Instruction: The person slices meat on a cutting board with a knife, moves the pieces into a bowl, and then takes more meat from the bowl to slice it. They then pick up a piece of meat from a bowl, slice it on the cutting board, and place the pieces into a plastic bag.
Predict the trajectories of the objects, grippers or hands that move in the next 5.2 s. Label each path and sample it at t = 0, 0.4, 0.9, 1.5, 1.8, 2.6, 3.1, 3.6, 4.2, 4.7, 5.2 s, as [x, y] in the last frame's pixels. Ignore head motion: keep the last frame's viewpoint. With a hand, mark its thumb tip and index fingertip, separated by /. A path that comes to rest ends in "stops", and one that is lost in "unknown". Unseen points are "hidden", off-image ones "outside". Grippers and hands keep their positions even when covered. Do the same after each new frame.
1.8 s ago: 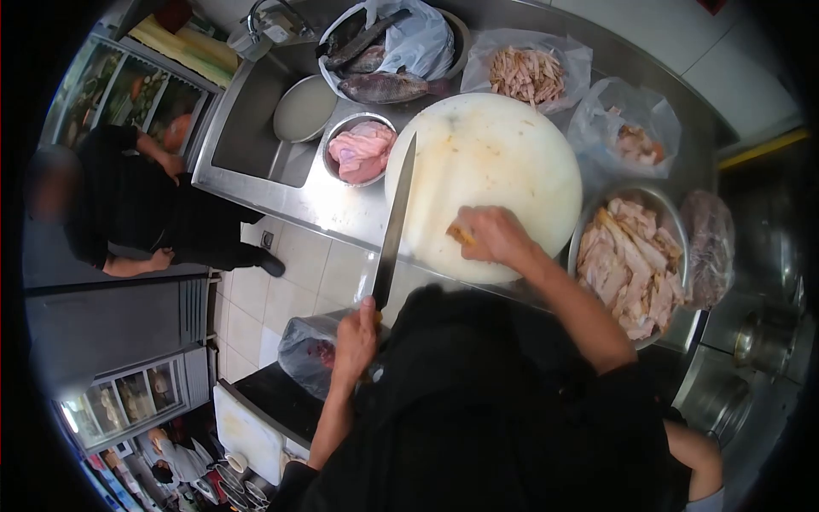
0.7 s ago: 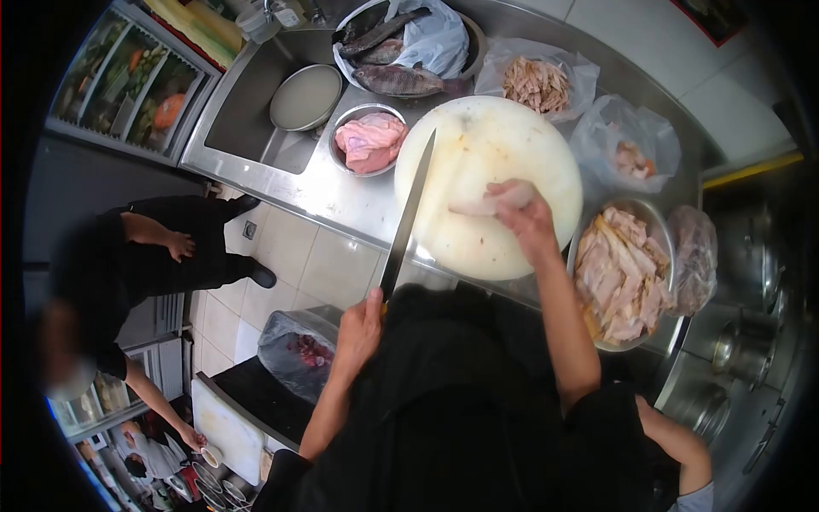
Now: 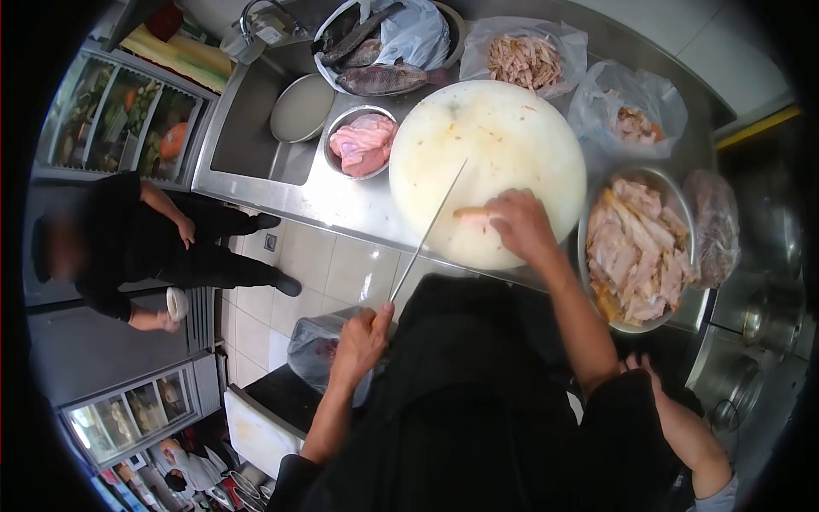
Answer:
large knife with yellow handle: [421, 243] [421, 242] [428, 245] [426, 265] [430, 263] [430, 267] [443, 243] [435, 265] [451, 247] stops
left hand: [387, 303]/[376, 331] [387, 303]/[380, 331] [390, 302]/[386, 329] [380, 332]/[368, 354] [389, 329]/[376, 347] [386, 332]/[371, 355] [401, 309]/[389, 333] [386, 337]/[373, 361] [409, 312]/[395, 337] [414, 303]/[397, 327] [411, 307]/[393, 334]
right hand: [496, 223]/[493, 208] [494, 228]/[493, 213] [477, 226]/[475, 213] [471, 223]/[467, 215] [470, 225]/[466, 215] [474, 223]/[473, 215] [480, 220]/[481, 210] [481, 220]/[481, 210] [485, 216]/[485, 207] [487, 213]/[487, 205] [493, 211]/[493, 200]

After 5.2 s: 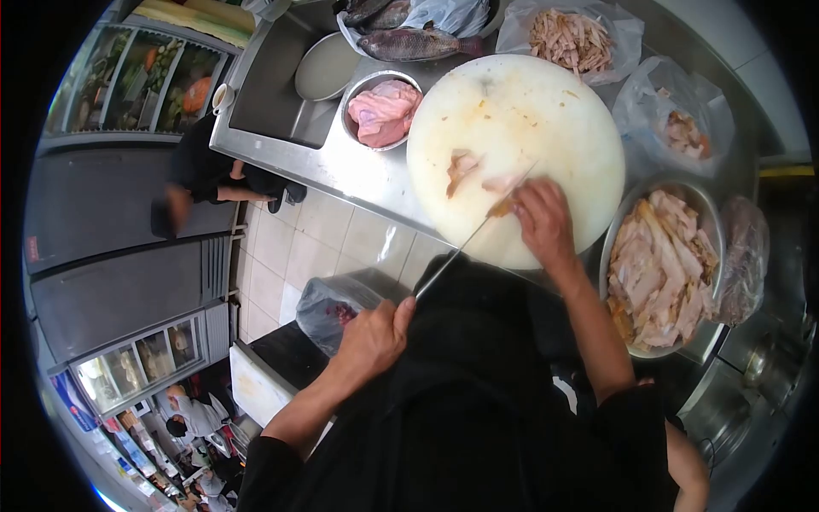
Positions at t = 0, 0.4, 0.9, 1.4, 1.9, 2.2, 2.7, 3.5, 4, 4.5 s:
large knife with yellow handle: [467, 241] [473, 232] [473, 239] [466, 220] [474, 244] [475, 224] [475, 246] [480, 248] [482, 231] [416, 214]
piece of cooked meat with browned skin: [508, 202] [513, 198] [514, 200] [521, 199] [527, 197] [529, 198] [534, 198] [539, 196] [541, 192] [492, 176]
left hand: [411, 302]/[391, 325] [414, 291]/[397, 310] [414, 298]/[396, 321] [416, 282]/[399, 305] [422, 302]/[401, 322] [421, 286]/[404, 310] [408, 307]/[390, 329] [420, 303]/[401, 326] [421, 296]/[405, 320] [379, 288]/[375, 314]
right hand: [515, 206]/[518, 194] [518, 204]/[519, 193] [524, 203]/[527, 192] [533, 202]/[533, 193] [533, 202]/[533, 192] [540, 201]/[540, 193] [542, 201]/[541, 195] [546, 202]/[548, 195] [540, 207]/[548, 199] [485, 178]/[494, 167]

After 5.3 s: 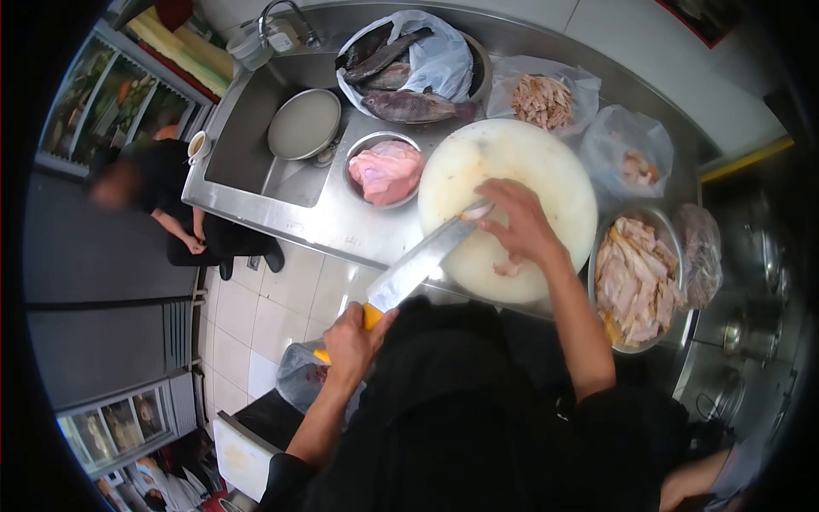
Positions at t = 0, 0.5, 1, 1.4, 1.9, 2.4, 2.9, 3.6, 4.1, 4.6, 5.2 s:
large knife with yellow handle: [412, 266] [413, 281] [404, 253] [406, 255] [431, 256] [441, 236] [439, 258] [443, 228] [441, 257] [437, 246] [446, 253]
piece of cooked meat with browned skin: [484, 212] [523, 237] [535, 231] [535, 231] [535, 231] [535, 231] [535, 231] [529, 234] [524, 237] [545, 229] [545, 229]
left hand: [395, 313]/[362, 322] [366, 327]/[338, 331] [360, 313]/[349, 341] [371, 315]/[368, 351] [387, 320]/[380, 348] [405, 296]/[392, 325] [399, 321]/[389, 351] [409, 288]/[397, 319] [404, 309]/[392, 338] [400, 305]/[391, 334] [404, 314]/[390, 338]
right hand: [486, 221]/[482, 196] [531, 217]/[528, 209] [467, 221]/[460, 213] [465, 206]/[461, 198] [472, 218]/[469, 213] [478, 217]/[473, 214] [476, 219]/[472, 213] [488, 217]/[488, 211] [518, 250]/[509, 226] [477, 231]/[480, 207] [471, 231]/[472, 223]

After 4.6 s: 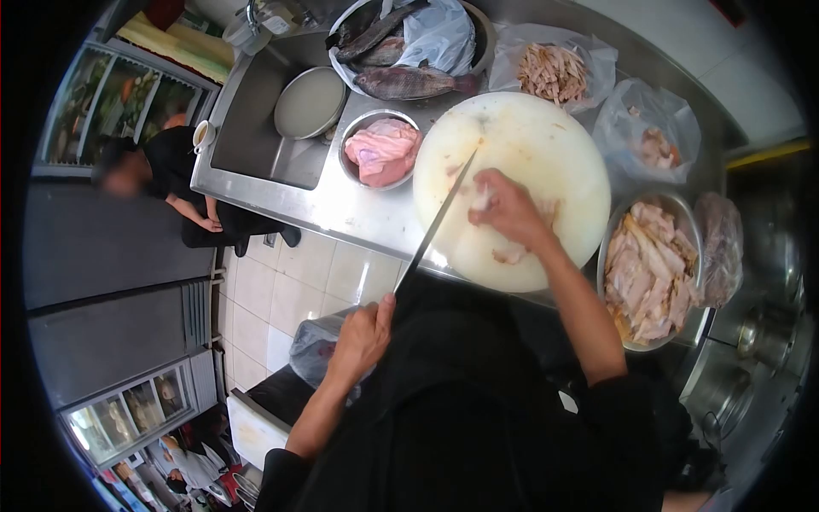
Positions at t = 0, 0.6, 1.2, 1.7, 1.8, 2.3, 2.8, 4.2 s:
large knife with yellow handle: [430, 232] [440, 240] [444, 228] [445, 233] [447, 222] [434, 240] [433, 234] [446, 222]
piece of cooked meat with browned skin: [548, 214] [548, 214] [548, 214] [548, 214] [548, 214] [548, 214] [548, 214] [536, 233]
left hand: [389, 295]/[383, 322] [392, 304]/[380, 327] [396, 287]/[384, 312] [403, 284]/[390, 309] [397, 279]/[385, 304] [388, 298]/[378, 322] [385, 293]/[379, 319] [392, 284]/[382, 311]
right hand: [474, 215]/[478, 189] [468, 216]/[469, 207] [482, 214]/[474, 209] [479, 213]/[476, 207] [488, 208]/[487, 199] [506, 259]/[510, 255] [477, 208]/[462, 204] [533, 214]/[524, 203]

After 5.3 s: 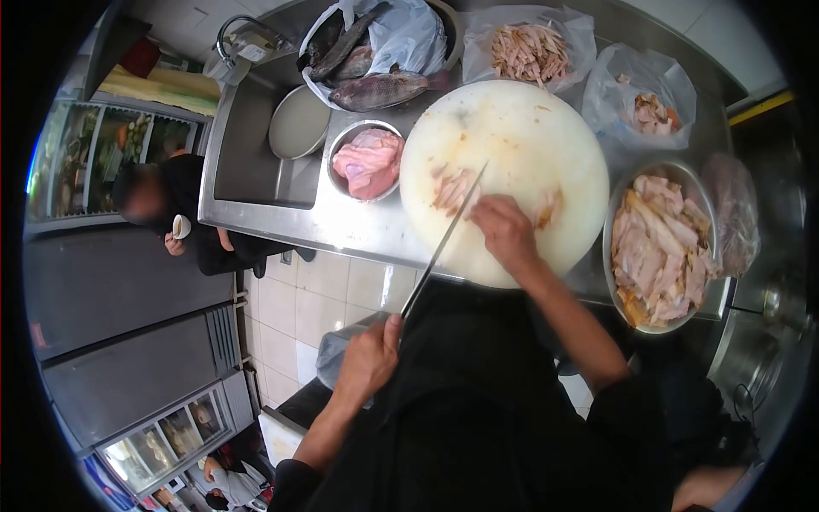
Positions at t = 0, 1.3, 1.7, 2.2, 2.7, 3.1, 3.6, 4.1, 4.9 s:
large knife with yellow handle: [440, 247] [438, 246] [438, 242] [442, 267] [449, 258] [455, 256] [456, 255] [440, 251] [437, 248]
piece of cooked meat with browned skin: [549, 209] [517, 223] [553, 205] [553, 205] [553, 205] [553, 205] [539, 217] [544, 217] [553, 215]
left hand: [395, 316]/[389, 338] [392, 313]/[386, 336] [391, 312]/[383, 339] [398, 338]/[391, 359] [405, 324]/[399, 346] [416, 325]/[406, 346] [409, 322]/[402, 344] [396, 315]/[391, 339] [390, 317]/[386, 341]
right hand: [479, 217]/[475, 212] [515, 230]/[511, 220] [490, 203]/[485, 195] [490, 222]/[486, 219] [489, 221]/[485, 219] [488, 222]/[485, 219] [545, 227]/[533, 208] [541, 224]/[540, 220] [487, 230]/[486, 218]

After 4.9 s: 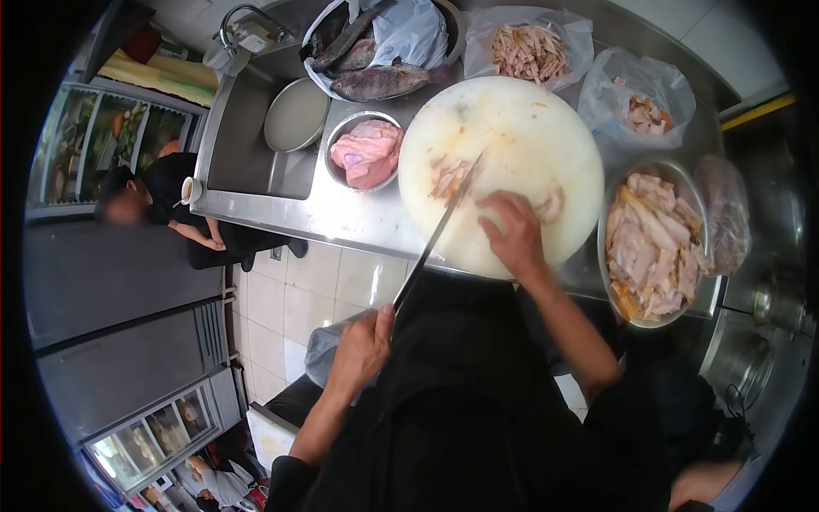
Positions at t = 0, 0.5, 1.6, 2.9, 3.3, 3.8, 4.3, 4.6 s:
large knife with yellow handle: [435, 237] [440, 250] [447, 238] [451, 230] [463, 247] [440, 241] [449, 259] [450, 222]
piece of cooked meat with browned skin: [550, 206] [550, 206] [536, 201] [527, 212] [546, 207] [495, 212] [494, 208] [487, 212]
left hand: [387, 304]/[381, 330] [390, 314]/[381, 336] [396, 297]/[387, 325] [397, 288]/[388, 315] [404, 303]/[394, 327] [391, 302]/[386, 327] [399, 325]/[387, 346] [404, 288]/[400, 312]
right hand: [485, 220]/[484, 208] [480, 221]/[480, 214] [533, 201]/[532, 194] [521, 218]/[518, 209] [556, 208]/[553, 199] [497, 219]/[497, 205] [493, 216]/[493, 213] [514, 220]/[514, 204]

